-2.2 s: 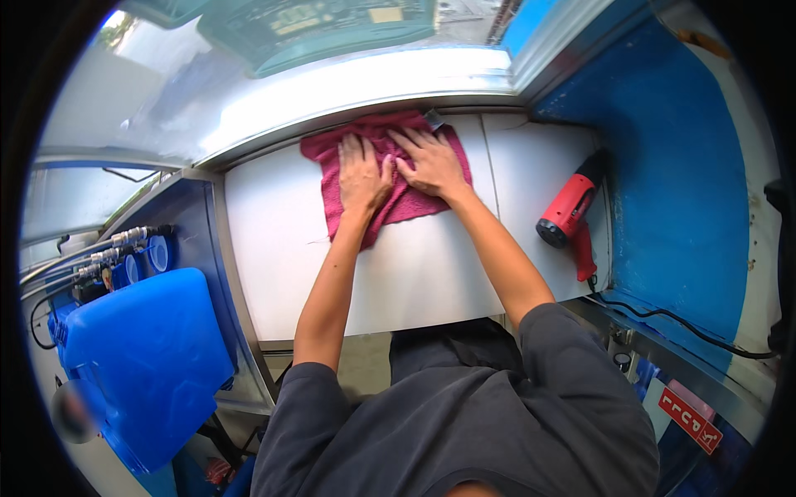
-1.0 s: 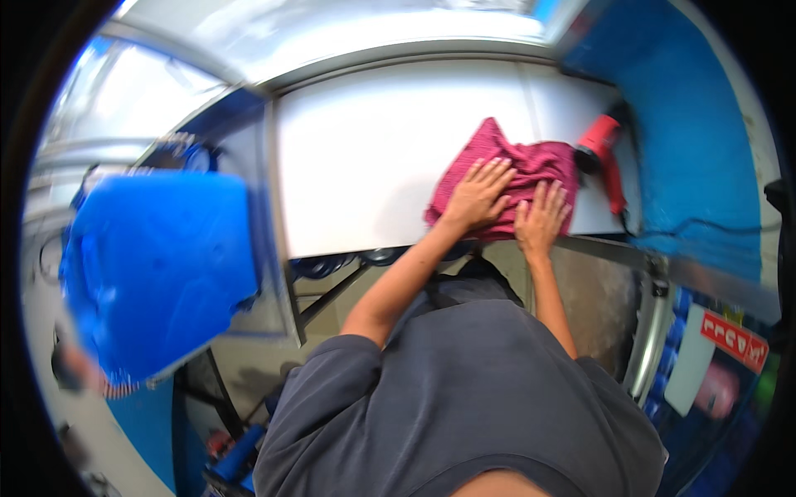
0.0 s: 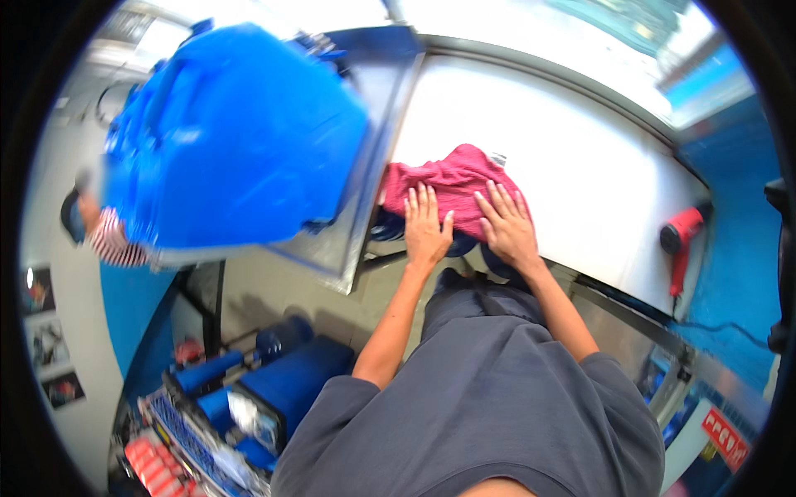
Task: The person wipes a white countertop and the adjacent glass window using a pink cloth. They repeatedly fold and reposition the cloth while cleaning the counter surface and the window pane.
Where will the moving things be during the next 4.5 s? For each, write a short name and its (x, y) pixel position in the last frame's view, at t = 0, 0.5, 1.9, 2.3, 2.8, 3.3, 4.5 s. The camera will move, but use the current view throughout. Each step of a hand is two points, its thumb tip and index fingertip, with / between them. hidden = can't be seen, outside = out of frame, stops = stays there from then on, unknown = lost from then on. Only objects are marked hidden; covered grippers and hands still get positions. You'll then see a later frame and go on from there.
pink cloth: (456, 190) (586, 235) (667, 218) (636, 282) (596, 241) (560, 202) (590, 131)
red and black heat gun: (683, 231) (683, 231) (716, 261) (723, 263) (686, 236) (683, 233) (697, 225)
left hand: (450, 213)/(427, 187) (585, 260)/(594, 222) (687, 243)/(699, 221) (643, 324)/(661, 316) (596, 238)/(608, 211) (494, 186)/(478, 167) (549, 133)/(552, 118)
right hand: (483, 219)/(479, 191) (597, 267)/(614, 250) (682, 296)/(715, 296) (690, 295)/(722, 296) (674, 271)/(695, 257) (669, 261)/(687, 251) (601, 128)/(602, 113)

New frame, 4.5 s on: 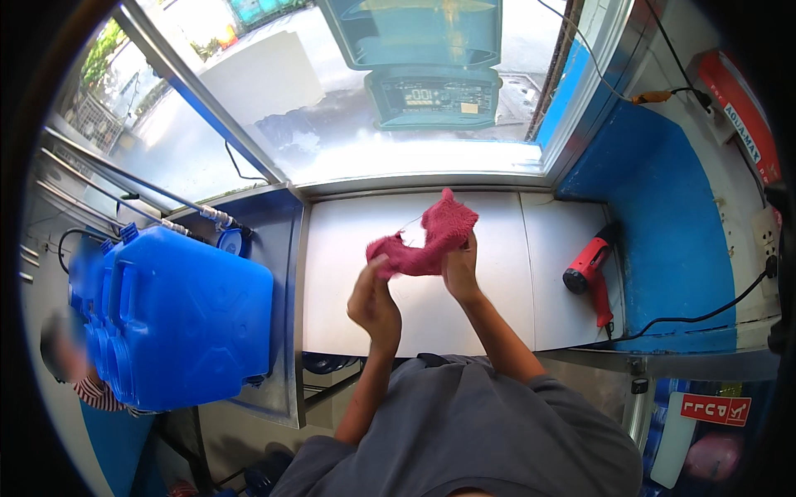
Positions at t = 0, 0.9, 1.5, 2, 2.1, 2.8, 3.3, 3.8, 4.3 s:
pink cloth: (429, 242) (299, 123) (339, 180) (295, 137) (317, 157) (417, 195) (418, 105) (441, 213) (508, 70)
left hand: (385, 267)/(383, 254) (289, 122)/(254, 122) (315, 171)/(270, 184) (309, 127)/(265, 132) (327, 153)/(286, 158) (395, 184)/(346, 174) (402, 93)/(368, 71) (418, 233)/(411, 198) (499, 62)/(478, 25)
right hand: (446, 229)/(446, 212) (275, 134)/(263, 114) (335, 185)/(321, 159) (294, 149)/(283, 125) (309, 173)/(299, 148) (431, 197)/(430, 172) (422, 119)/(432, 93) (431, 215)/(426, 197) (497, 84)/(506, 52)

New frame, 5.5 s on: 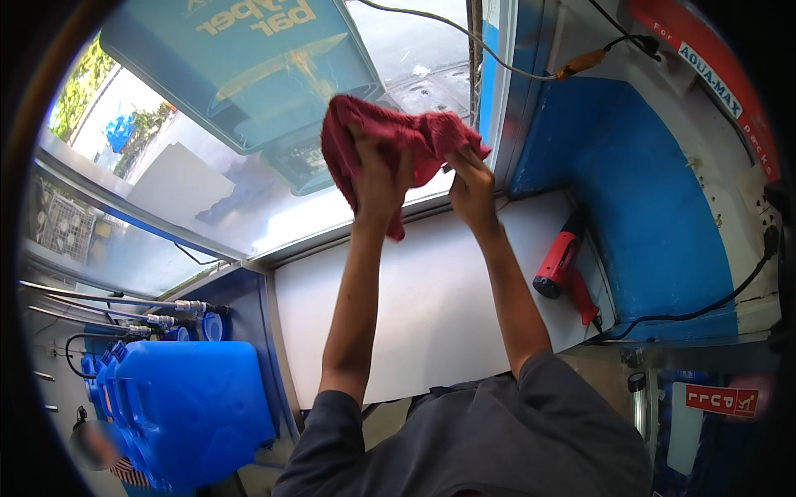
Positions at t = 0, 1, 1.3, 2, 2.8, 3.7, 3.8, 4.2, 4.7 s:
pink cloth: (398, 147) (489, 114) (483, 143) (491, 175) (413, 219) (294, 289) (296, 298) (251, 274) (308, 282)
left hand: (408, 145)/(378, 124) (499, 132)/(503, 88) (489, 156)/(504, 126) (500, 190)/(511, 163) (407, 228)/(408, 204) (294, 333)/(271, 313) (288, 336)/(257, 319) (253, 258)/(221, 255) (337, 288)/(317, 268)
right hand: (452, 166)/(439, 141) (488, 125)/(496, 95) (479, 158)/(498, 128) (481, 182)/(493, 160) (401, 227)/(427, 203) (328, 292)/(304, 269) (338, 291)/(316, 272) (276, 284)/(254, 269) (348, 292)/(330, 275)

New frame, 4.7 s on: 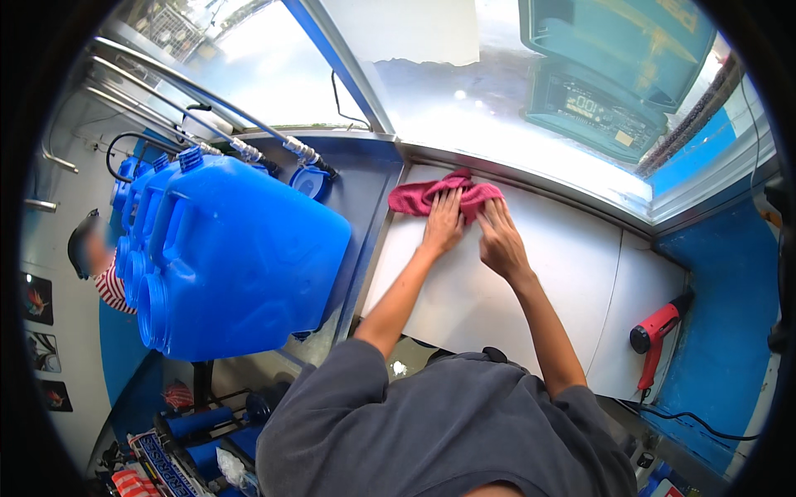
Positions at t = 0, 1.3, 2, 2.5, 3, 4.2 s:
pink cloth: (445, 196) (424, 192) (413, 192) (400, 217) (368, 300) (416, 322)
left hand: (463, 218)/(455, 188) (391, 201)/(361, 185) (416, 191)/(403, 174) (392, 236)/(386, 224) (363, 326)/(356, 315) (393, 336)/(362, 322)
right hand: (488, 232)/(481, 205) (463, 150)/(469, 127) (395, 167)/(412, 154) (387, 227)/(399, 218) (359, 316)/(370, 315) (458, 318)/(451, 292)

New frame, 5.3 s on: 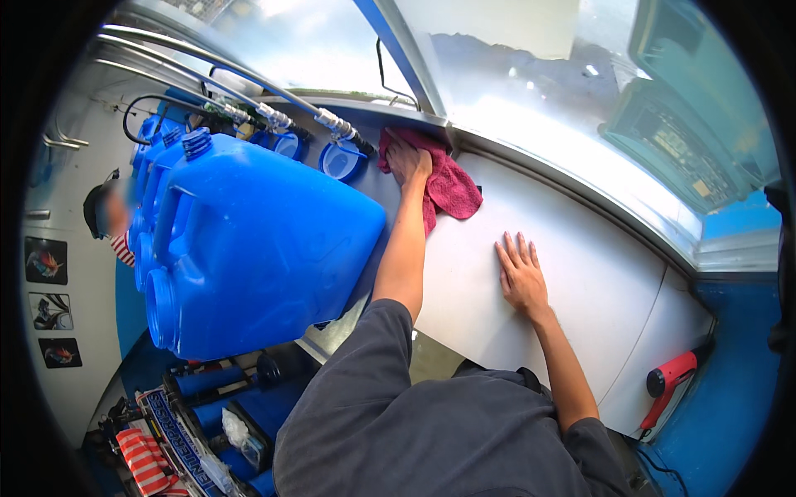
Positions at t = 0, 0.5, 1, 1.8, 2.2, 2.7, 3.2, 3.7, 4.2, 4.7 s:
pink cloth: (433, 178) (421, 154) (424, 154) (443, 155) (430, 150) (414, 138) (420, 143) (418, 65) (430, 65) (433, 58)
left hand: (415, 140)/(385, 129) (358, 123)/(370, 112) (392, 120)/(373, 123) (424, 131)/(413, 128) (426, 142)/(378, 131) (411, 100)/(369, 98) (427, 109)/(377, 103) (402, 63)/(356, 37) (427, 98)/(411, 78) (451, 221)/(454, 211)
right hand: (506, 269)/(500, 241) (507, 274)/(500, 241) (505, 275)/(500, 239) (442, 183)/(444, 168) (459, 142)/(447, 137) (432, 136)/(440, 135) (447, 127)/(445, 120) (434, 79)/(439, 69) (426, 70)/(418, 65) (450, 64)/(432, 53)

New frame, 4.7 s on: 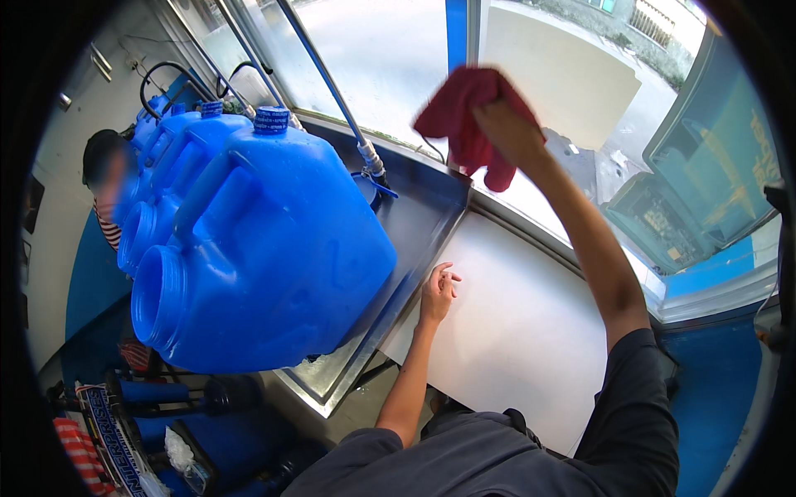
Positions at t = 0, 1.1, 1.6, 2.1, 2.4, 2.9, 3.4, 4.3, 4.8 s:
pink cloth: (475, 122) (481, 155) (483, 168) (586, 170) (638, 339) (699, 306) (751, 403) hidden hidden
left hand: (450, 273)/(452, 264) (449, 274)/(451, 270) (446, 273)/(449, 269) (438, 266)/(442, 262) (432, 261)/(434, 255) (472, 319)/(470, 307) (511, 350)/(514, 344) (514, 355)/(517, 349) (526, 356)/(530, 351)
right hand: (488, 131)/(475, 117) (475, 148)/(468, 146) (483, 168)/(472, 160) (609, 221)/(609, 212) (638, 329)/(645, 319) (690, 296)/(712, 287) unknown

